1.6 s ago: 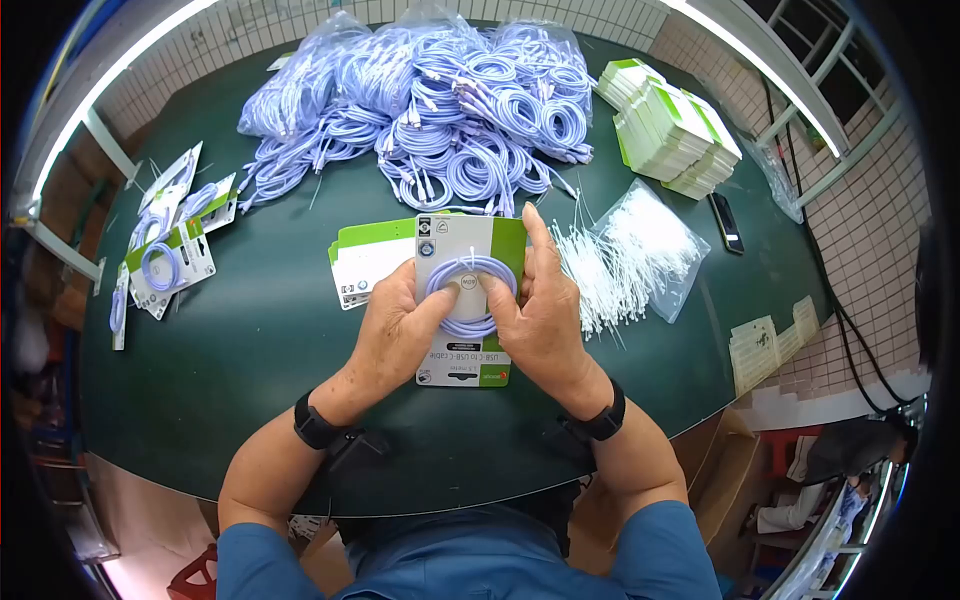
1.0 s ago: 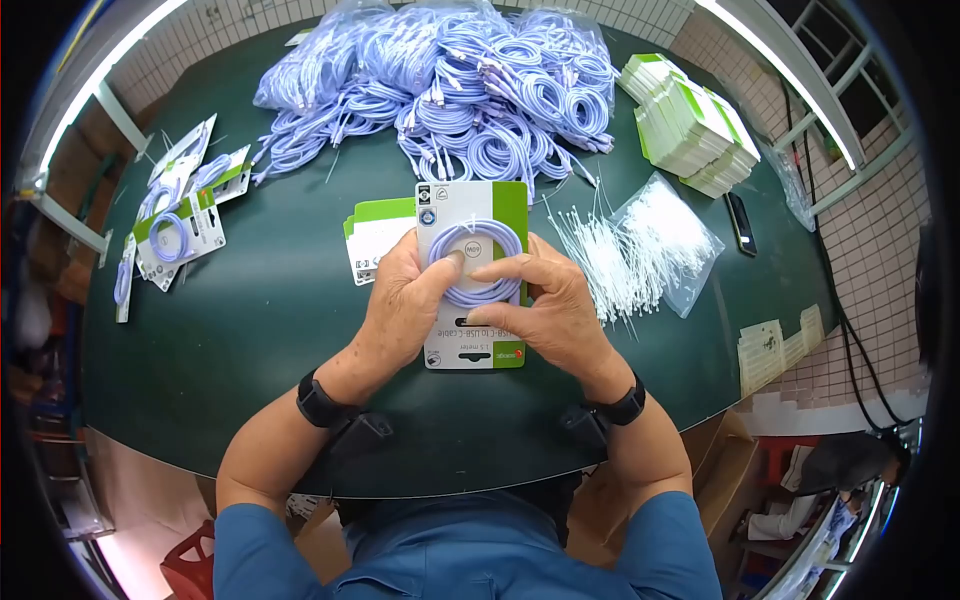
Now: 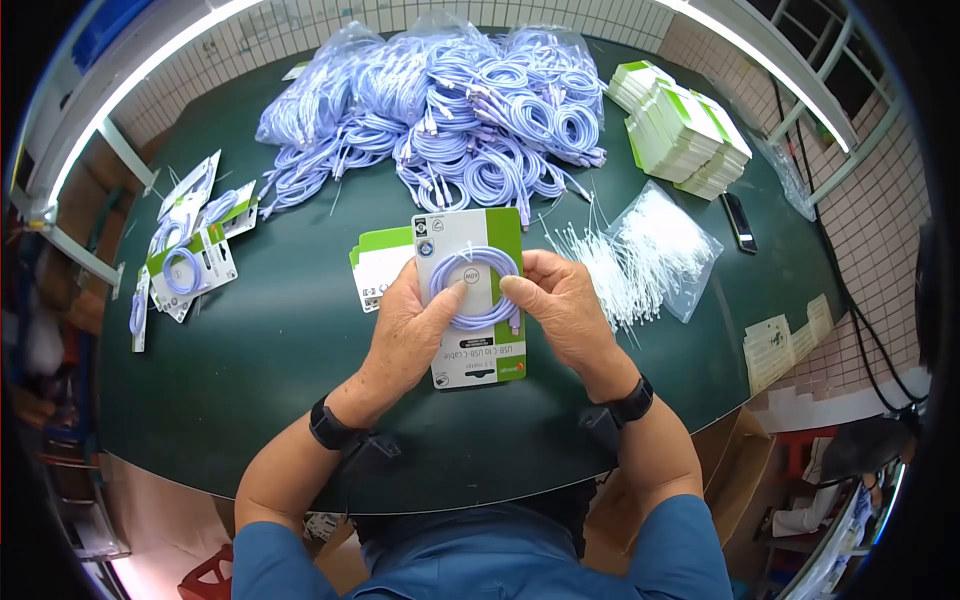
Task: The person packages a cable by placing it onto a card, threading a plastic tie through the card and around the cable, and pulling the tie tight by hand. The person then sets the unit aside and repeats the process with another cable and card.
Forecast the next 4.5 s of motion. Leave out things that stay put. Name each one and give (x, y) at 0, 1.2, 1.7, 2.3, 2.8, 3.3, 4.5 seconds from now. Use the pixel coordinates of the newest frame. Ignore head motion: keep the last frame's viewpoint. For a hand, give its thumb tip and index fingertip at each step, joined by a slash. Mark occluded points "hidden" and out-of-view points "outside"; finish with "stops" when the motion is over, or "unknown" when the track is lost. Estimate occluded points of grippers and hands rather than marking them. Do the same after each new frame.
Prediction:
green-and-white card with tied lavender cable: (473, 297) (474, 296) (472, 290) (460, 295) (179, 205) (184, 198) (184, 198)
left hand: (454, 280)/(462, 257) (488, 328)/(472, 273) (452, 292)/(453, 267) (434, 293)/(431, 263) (167, 218)/(175, 214) (330, 230)/(331, 220) (421, 149)/(412, 153)
right hand: (502, 282)/(493, 270) (500, 282)/(497, 275) (504, 278)/(497, 275) (500, 280)/(493, 271) (486, 299)/(480, 289) (482, 308)/(476, 302) (474, 297)/(469, 295)

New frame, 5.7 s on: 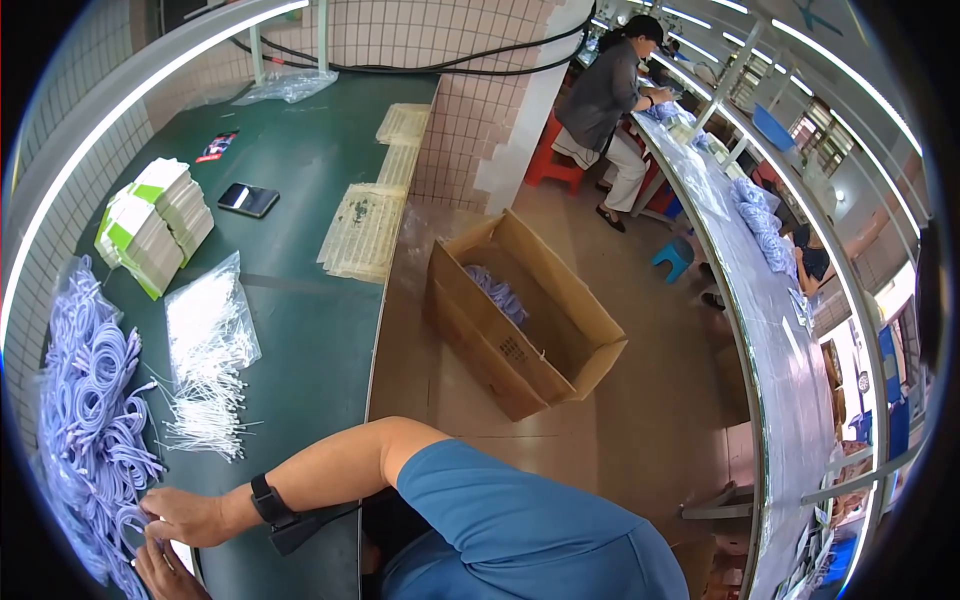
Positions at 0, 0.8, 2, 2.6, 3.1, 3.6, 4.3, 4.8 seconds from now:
coiled lavender USB cable: (137, 528) (152, 541) (167, 577) (186, 569) (198, 561) (190, 555) (207, 555) (174, 551)
left hand: (171, 543)/(153, 533) (156, 560)/(143, 539) (165, 586)/(144, 567) (179, 571)/(167, 552) (197, 563)/(186, 542) (183, 561)/(172, 543) (198, 555)/(196, 548) (193, 570)/(142, 562)
right hand: (153, 530)/(155, 519) (150, 530)/(143, 525) (170, 557)/(158, 559) (171, 551)/(178, 557) (178, 553)/(200, 554) (178, 544)/(183, 538) (201, 546)/(210, 539) (181, 534)/(191, 537)

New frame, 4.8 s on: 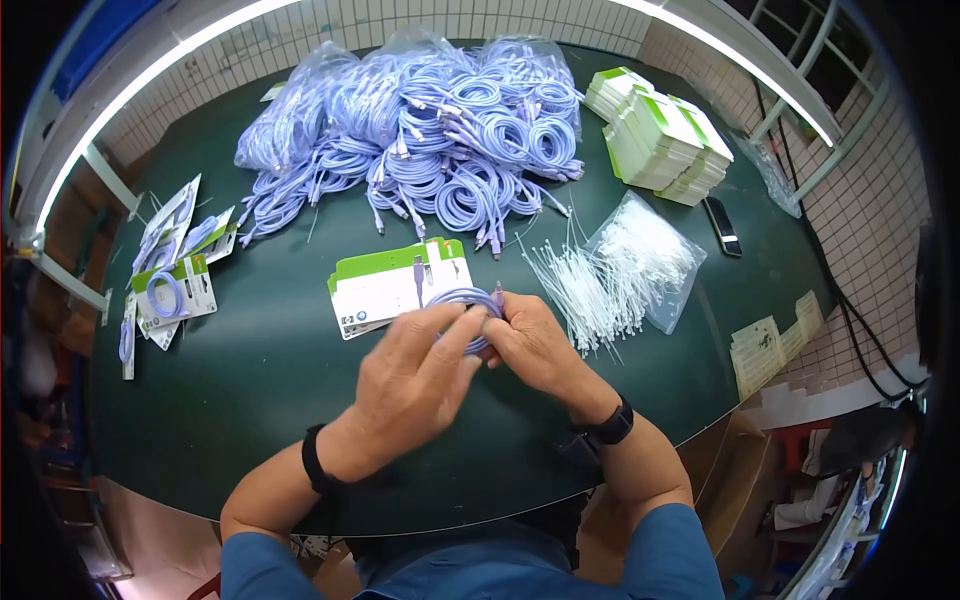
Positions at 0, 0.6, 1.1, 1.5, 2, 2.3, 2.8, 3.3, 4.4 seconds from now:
coiled lavender USB cable: (463, 319) (450, 319) (476, 303) (454, 317) (468, 343) (473, 353) (465, 333) (470, 301) (533, 239)
small stack of green-and-white cards: (396, 292) (396, 292) (396, 292) (396, 292) (396, 292) (396, 292) (396, 292) (396, 292) (428, 277)
left hand: (457, 355)/(467, 295) (461, 354)/(470, 306) (486, 344)/(512, 324) (454, 357)/(464, 334) (464, 373)/(467, 361) (469, 389)/(474, 376) (444, 375)/(448, 361) (415, 314)/(401, 255) (379, 299)/(385, 283)
right hand: (480, 319)/(473, 327) (463, 314)/(465, 309) (487, 322)/(478, 277) (480, 318)/(465, 278) (476, 391)/(470, 354) (484, 405)/(488, 383) (480, 372)/(481, 352) (484, 344)/(486, 329) (539, 286)/(552, 267)

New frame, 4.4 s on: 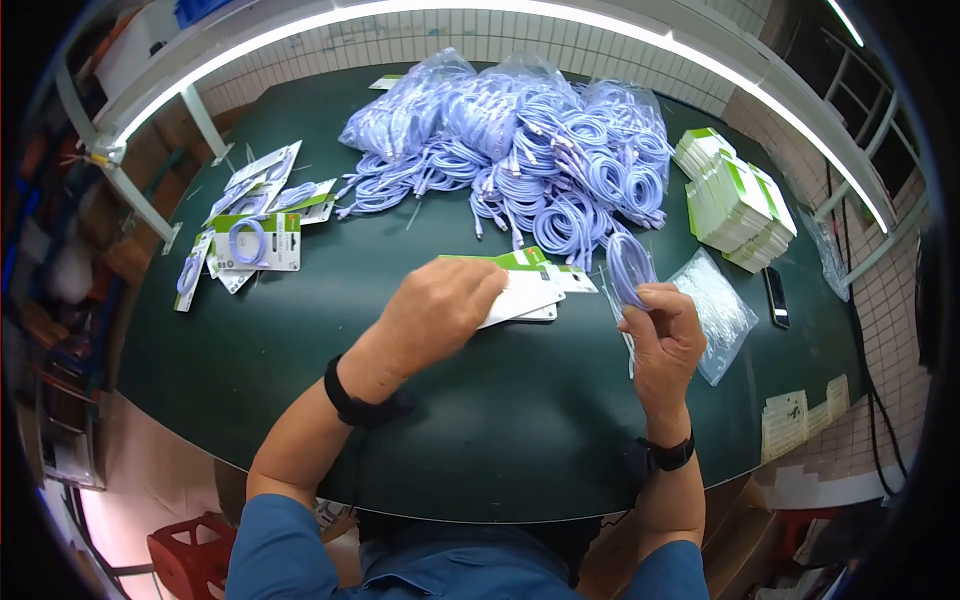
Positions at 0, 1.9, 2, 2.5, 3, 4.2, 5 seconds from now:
coiled lavender USB cable: (630, 271) hidden hidden (571, 339) (565, 308) (535, 320) (533, 328)
green-and-white packaging card: (502, 288) hidden (471, 309) (487, 326) (533, 317) (527, 326) (523, 331)
small stack of green-and-white cards: (531, 285) (465, 284) stops

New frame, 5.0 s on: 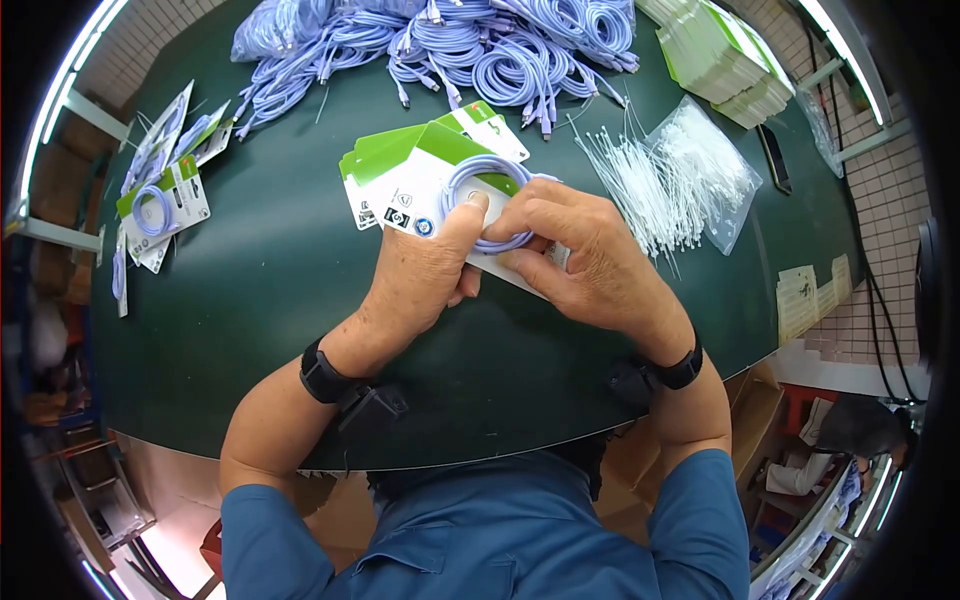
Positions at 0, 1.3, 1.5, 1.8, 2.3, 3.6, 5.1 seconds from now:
coiled lavender USB cable: (489, 202) (451, 175) (457, 184) (466, 192) (489, 221) (556, 329) hidden
green-and-white packaging card: (480, 208) (469, 180) (477, 187) (486, 192) (503, 215) (545, 310) (565, 352)
white plastic zip tie: hidden hidden hidden hidden (626, 158) (672, 143) (595, 187)
left hand: (482, 198)/(485, 204) (439, 176)/(436, 166) (448, 185)/(441, 170) (455, 193)/(447, 176) (474, 224)/(468, 200) (512, 312)/(531, 278) (525, 345)/(561, 321)
right hand: (513, 259)/(500, 238) (616, 196)/(627, 198) (619, 193)/(629, 197) (629, 183)/(637, 188) (632, 165)/(632, 167) (676, 141)/(673, 130) (598, 205)/(584, 202)

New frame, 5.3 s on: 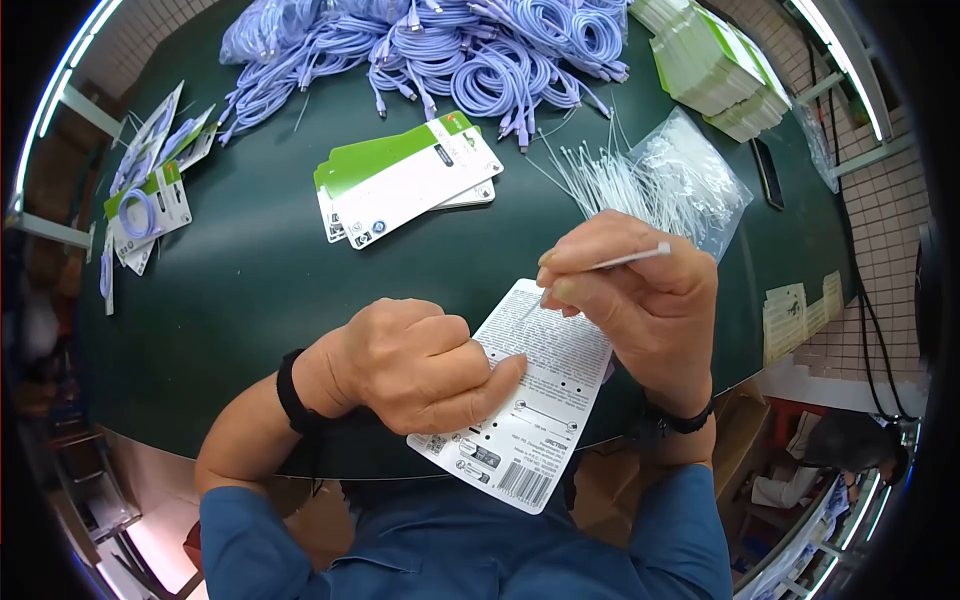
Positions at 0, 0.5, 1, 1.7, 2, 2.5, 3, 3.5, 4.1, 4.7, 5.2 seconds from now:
green-and-white packaging card: (519, 394) (516, 404) (516, 404) (521, 402) (518, 370) (434, 180) (416, 168) (426, 169) (431, 177) stops
white plastic zip tie: (600, 265) (565, 339) (555, 340) (555, 334) (576, 295) (435, 275) (411, 259) (418, 262) (423, 312) (425, 324) (424, 312)
left hand: (479, 381)/(515, 361) (481, 393)/(511, 375) (478, 393)/(509, 374) (492, 380)/(519, 362) (499, 360)/(520, 337) (405, 196)/(410, 185) (393, 195)/(394, 173) (411, 199)/(405, 171) (415, 207)/(398, 172) (408, 196)/(404, 166) (418, 209)/(412, 181)
right hand: (552, 275)/(552, 258) (528, 340)/(531, 328) (529, 341)/(529, 332) (529, 353)/(527, 340) (551, 296)/(548, 254) (464, 294)/(441, 285) (438, 262)/(427, 262) (428, 298)/(424, 298) (438, 287)/(422, 285) (427, 311)/(418, 315) (423, 307)/(416, 307)

